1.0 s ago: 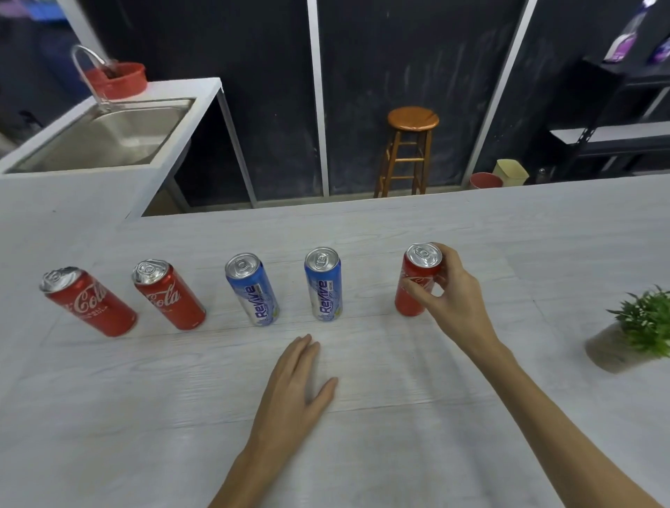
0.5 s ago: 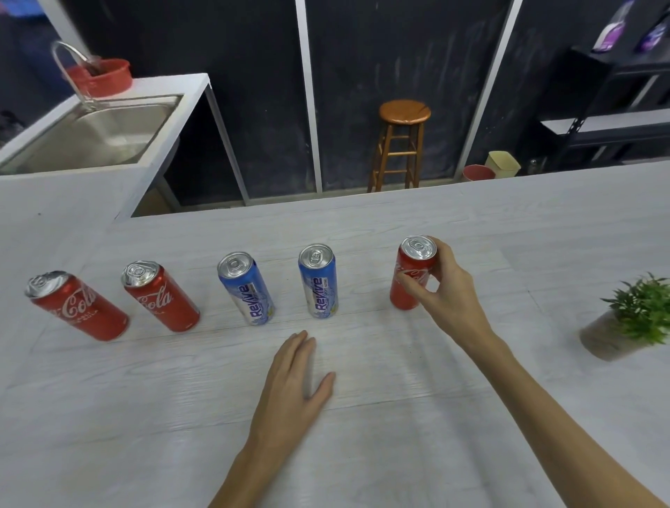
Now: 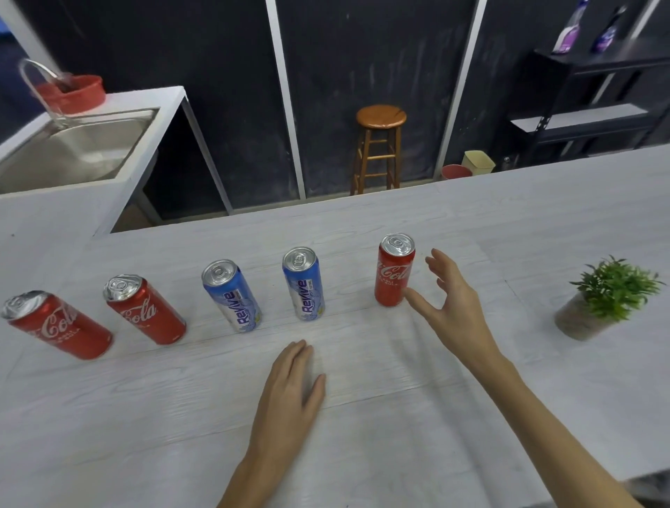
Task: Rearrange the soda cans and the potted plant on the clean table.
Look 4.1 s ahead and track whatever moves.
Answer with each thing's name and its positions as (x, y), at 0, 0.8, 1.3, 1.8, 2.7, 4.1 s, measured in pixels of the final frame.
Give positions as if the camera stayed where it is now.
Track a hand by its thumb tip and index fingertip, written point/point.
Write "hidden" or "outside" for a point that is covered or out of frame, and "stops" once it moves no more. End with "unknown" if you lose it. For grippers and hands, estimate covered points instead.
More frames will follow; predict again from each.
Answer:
small potted green plant: (601, 300) (601, 300) (604, 297) (592, 297) (413, 332) (238, 364)
left hand: (323, 380)/(309, 348) (494, 352)/(484, 315) (513, 333)/(500, 296) (511, 334)/(496, 299) (351, 400)/(337, 360) (170, 455)/(154, 414)
right hand: (404, 291)/(433, 250) (597, 358)/(638, 342) (571, 324)/(602, 296) (565, 321)/(585, 303) (393, 366)/(410, 335) (230, 406)/(239, 377)

